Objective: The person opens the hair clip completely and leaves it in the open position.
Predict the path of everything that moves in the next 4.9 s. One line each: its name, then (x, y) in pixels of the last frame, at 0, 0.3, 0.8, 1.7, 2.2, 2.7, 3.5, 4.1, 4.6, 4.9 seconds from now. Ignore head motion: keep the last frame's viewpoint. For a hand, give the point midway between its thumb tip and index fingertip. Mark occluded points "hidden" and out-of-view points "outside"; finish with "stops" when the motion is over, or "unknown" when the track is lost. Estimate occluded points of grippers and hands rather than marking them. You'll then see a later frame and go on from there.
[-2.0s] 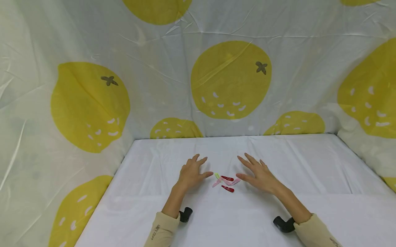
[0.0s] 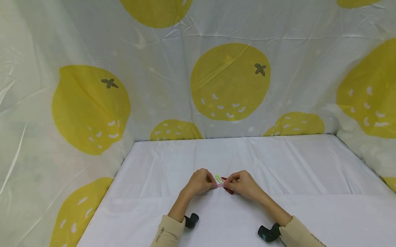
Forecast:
pink hair clip: (220, 185) (222, 182) (223, 175) (223, 173) (226, 167) (227, 154) (224, 156) stops
left hand: (212, 187) (213, 184) (213, 176) (214, 175) (217, 168) (218, 154) (217, 156) (213, 166) (214, 180) (213, 181)
right hand: (221, 186) (222, 182) (222, 176) (225, 175) (227, 168) (227, 154) (226, 155) (233, 164) (227, 182) (227, 183)

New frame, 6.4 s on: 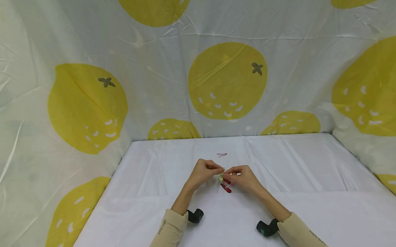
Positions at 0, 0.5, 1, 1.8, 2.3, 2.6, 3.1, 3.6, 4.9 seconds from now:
light green hair clip: (222, 177) (223, 171) (224, 169) (224, 170) (225, 169) (225, 169) (225, 168) (223, 161) (222, 157)
left hand: (220, 171) (217, 168) (215, 169) (216, 170) (217, 170) (217, 169) (215, 168) (215, 161) (213, 157)
right hand: (220, 177) (222, 175) (223, 172) (224, 172) (226, 171) (227, 170) (226, 169) (224, 160) (226, 156)

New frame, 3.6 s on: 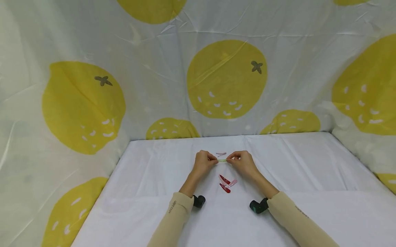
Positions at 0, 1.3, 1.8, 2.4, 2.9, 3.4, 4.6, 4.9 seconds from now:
red hair clip: (225, 180) (225, 180) (225, 180) (225, 179) (224, 181) (225, 181) (225, 172) (224, 171)
left hand: (214, 161) (212, 157) (211, 173) (216, 179) (217, 179) (217, 179) (218, 172) (214, 171)
right hand: (224, 160) (225, 156) (230, 167) (224, 181) (224, 183) (224, 182) (225, 173) (224, 172)

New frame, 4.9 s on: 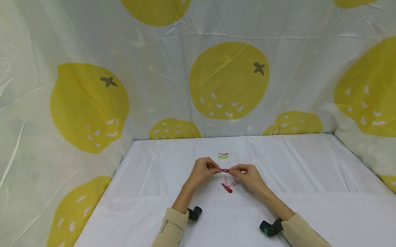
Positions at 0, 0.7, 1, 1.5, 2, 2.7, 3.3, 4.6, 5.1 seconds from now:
red hair clip: (225, 170) (225, 168) (225, 168) (225, 170) (225, 170) (223, 167) (222, 161) stops
left hand: (216, 171) (216, 169) (216, 169) (216, 170) (216, 171) (215, 169) (215, 161) (214, 160) (216, 172)
right hand: (226, 172) (226, 170) (226, 171) (226, 171) (227, 171) (225, 167) (224, 161) (223, 160) (229, 169)

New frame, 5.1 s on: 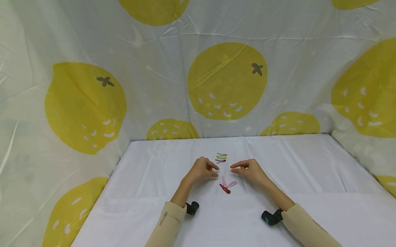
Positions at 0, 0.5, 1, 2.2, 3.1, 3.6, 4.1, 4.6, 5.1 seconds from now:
pink hair clip: (224, 180) (225, 181) (223, 181) (223, 176) (224, 170) (225, 173) stops
left hand: (215, 173) (220, 180) (217, 181) (215, 174) (217, 171) (216, 174) stops
right hand: (228, 170) (224, 183) (222, 185) (223, 180) (226, 171) (225, 176) stops

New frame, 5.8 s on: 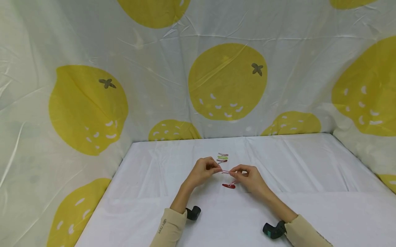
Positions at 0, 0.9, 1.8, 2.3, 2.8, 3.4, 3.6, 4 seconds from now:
pink hair clip: (225, 172) (223, 170) (222, 164) stops
left hand: (217, 172) (214, 169) (213, 164) (210, 164) (215, 179) (223, 186) stops
right hand: (227, 174) (224, 170) (223, 164) (226, 165) (237, 178) (233, 184) stops

